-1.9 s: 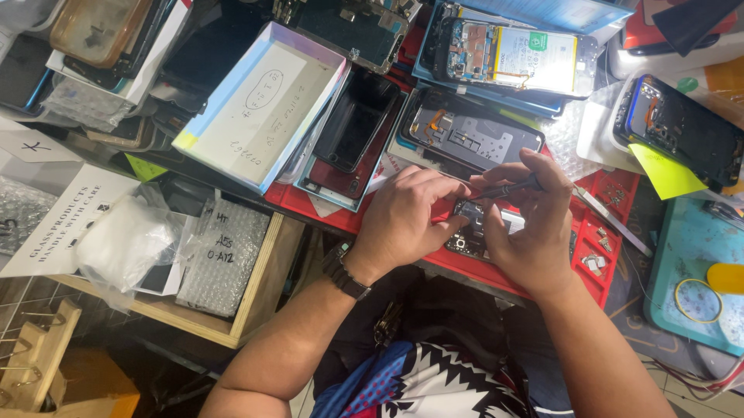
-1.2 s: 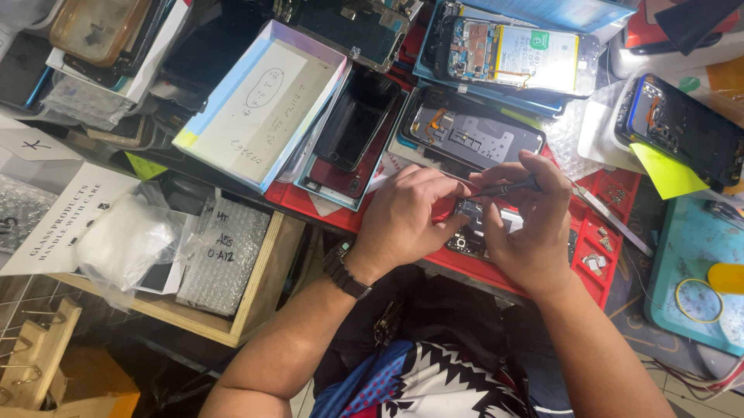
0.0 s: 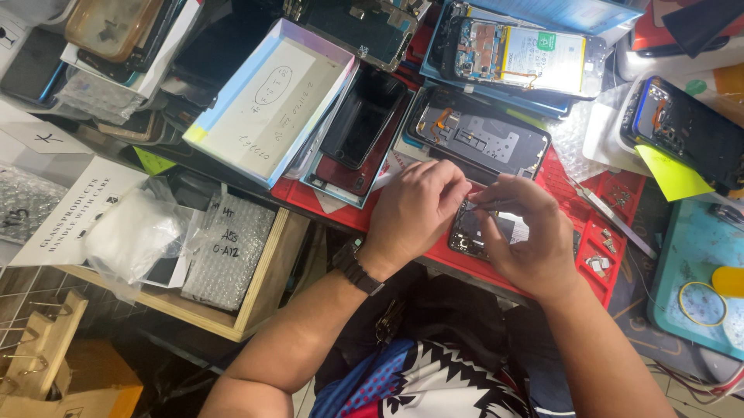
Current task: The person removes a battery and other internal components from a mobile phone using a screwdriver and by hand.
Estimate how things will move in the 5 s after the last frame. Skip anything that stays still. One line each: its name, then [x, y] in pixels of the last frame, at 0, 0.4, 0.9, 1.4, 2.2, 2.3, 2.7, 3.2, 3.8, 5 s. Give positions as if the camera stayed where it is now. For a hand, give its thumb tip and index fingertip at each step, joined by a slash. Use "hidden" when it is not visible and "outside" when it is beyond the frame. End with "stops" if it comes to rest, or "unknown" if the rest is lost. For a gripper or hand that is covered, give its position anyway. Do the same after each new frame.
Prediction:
left hand: [468, 184]/[454, 187] [482, 156]/[475, 155] [459, 162]/[473, 147] [426, 196]/[457, 161] [458, 218]/[463, 200] stops
right hand: [480, 210]/[508, 177] [476, 216]/[487, 186] [481, 209]/[488, 175] [478, 208]/[488, 171] [480, 210]/[499, 161] [482, 207]/[499, 162] [478, 208]/[502, 163] [477, 208]/[501, 170] [485, 213]/[508, 164] [487, 213]/[512, 167]

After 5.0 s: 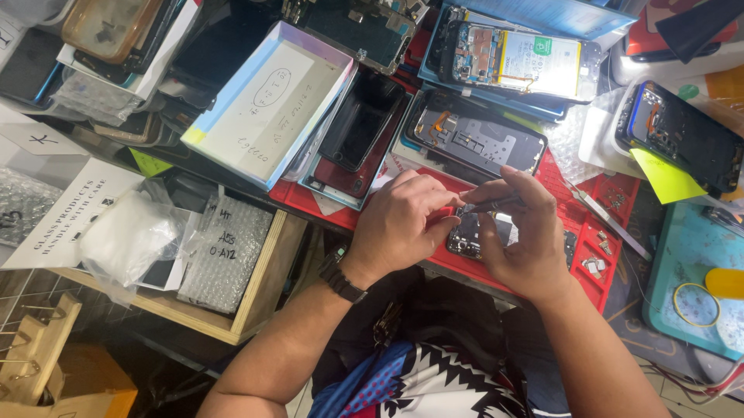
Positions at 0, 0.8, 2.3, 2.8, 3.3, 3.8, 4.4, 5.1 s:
left hand: [457, 221]/[459, 200] [455, 221]/[457, 204] [450, 257]/[468, 196] [449, 260]/[474, 183] [452, 255]/[473, 178] [457, 256]/[477, 186] [463, 257]/[475, 183] [452, 254]/[480, 182]
right hand: [484, 215]/[509, 169] [476, 211]/[509, 165] [469, 234]/[471, 206] [478, 224]/[476, 192] [479, 228]/[484, 187] [474, 235]/[468, 200] [473, 234]/[480, 190] [476, 229]/[508, 185]

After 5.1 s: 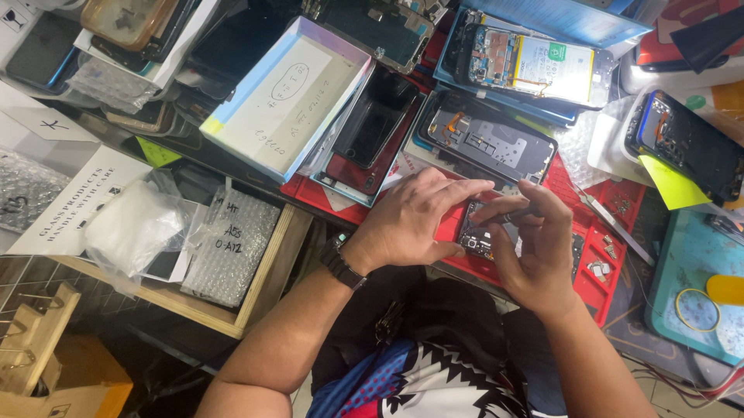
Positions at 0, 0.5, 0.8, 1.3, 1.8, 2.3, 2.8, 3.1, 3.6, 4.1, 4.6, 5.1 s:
precision screwdriver: [511, 216] [512, 218] [514, 221] [493, 237] [482, 245] hidden hidden hidden [484, 244] [483, 240] [507, 238] [571, 236]
left hand: [461, 253]/[492, 182] [460, 252]/[494, 184] [460, 258]/[494, 184] [456, 254]/[495, 183] [460, 254]/[494, 182] [457, 246]/[495, 181] [456, 244]/[494, 182] [455, 245]/[493, 183] [456, 249]/[494, 184] [458, 252]/[493, 184] [458, 253]/[486, 197] [463, 251]/[481, 207]
right hand: [486, 229]/[522, 185] [485, 229]/[529, 185] [493, 235]/[538, 192] [484, 250]/[489, 216] [472, 253]/[475, 232] [484, 247]/[483, 214] [488, 248]/[476, 220] [481, 251]/[476, 225] [473, 249]/[490, 217] [466, 252]/[497, 225] [484, 249]/[528, 208] [548, 253]/[582, 203]

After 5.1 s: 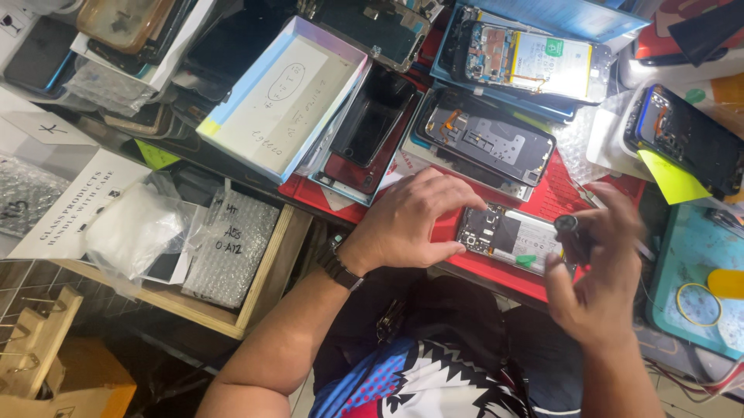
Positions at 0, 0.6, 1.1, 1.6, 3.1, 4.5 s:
precision screwdriver: [568, 232] [512, 231] [507, 237] [514, 235] [596, 260] hidden
black motherboard cover plate: [480, 228] [480, 228] [480, 228] [484, 225] [486, 124] [480, 133]
left hand: [461, 250]/[478, 205] [465, 248]/[480, 204] [464, 249]/[488, 190] [463, 250]/[496, 177] [475, 152]/[467, 66] [496, 215]/[492, 201]
right hand: [546, 250]/[579, 199] [504, 240]/[506, 229] [507, 236]/[507, 228] [514, 240]/[509, 226] [578, 265]/[600, 253] [526, 279]/[555, 209]

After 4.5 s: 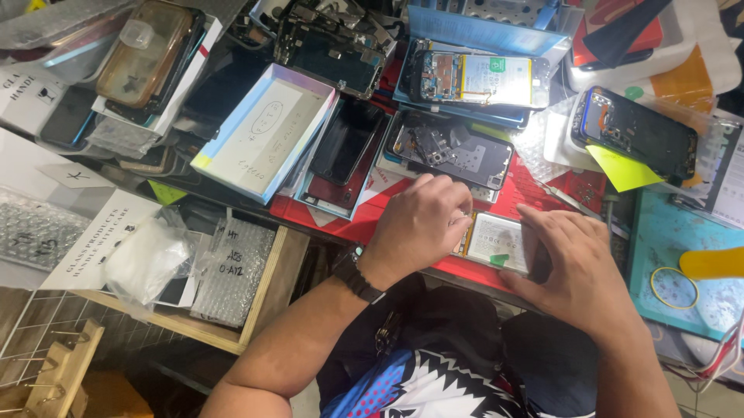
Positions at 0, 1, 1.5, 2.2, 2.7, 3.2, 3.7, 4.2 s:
opened phone with white battery and green pull tab: [493, 242] [486, 290] [490, 298] [497, 299] [485, 305] [485, 306] [485, 307] [498, 299]
left hand: [467, 218]/[461, 205] [479, 244]/[480, 226] [489, 273]/[487, 271] [466, 309]/[481, 292] [461, 313]/[455, 309] [464, 311]/[452, 309] [457, 334]/[459, 321] [475, 335]/[464, 312]
right hand: [506, 277]/[521, 207] [528, 295]/[492, 259] [522, 313]/[502, 271] [548, 316]/[508, 276] [535, 311]/[502, 274] [536, 300]/[492, 270] [524, 301]/[485, 275] [539, 308]/[508, 273]

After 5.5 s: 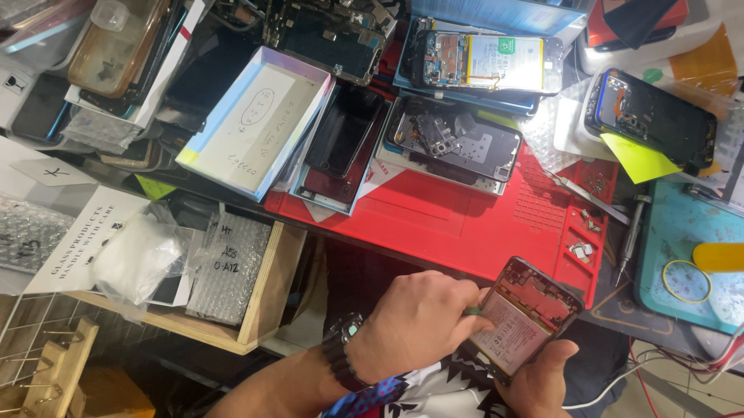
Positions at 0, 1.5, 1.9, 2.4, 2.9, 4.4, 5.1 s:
opened phone with white battery and green pull tab: [520, 318] [502, 327] [496, 328] [510, 325] [515, 333] [512, 339] [500, 310]
left hand: [491, 329]/[474, 308] [480, 304]/[476, 298] [477, 305]/[470, 297] [491, 345]/[451, 320] [478, 337]/[454, 342] [479, 348]/[463, 362] [468, 306]/[455, 314]
right hand: [581, 347]/[515, 303] [557, 334]/[466, 314] [546, 341]/[462, 312] [563, 344]/[493, 291] [575, 341]/[494, 302] [565, 329]/[481, 311] [541, 324]/[511, 288]

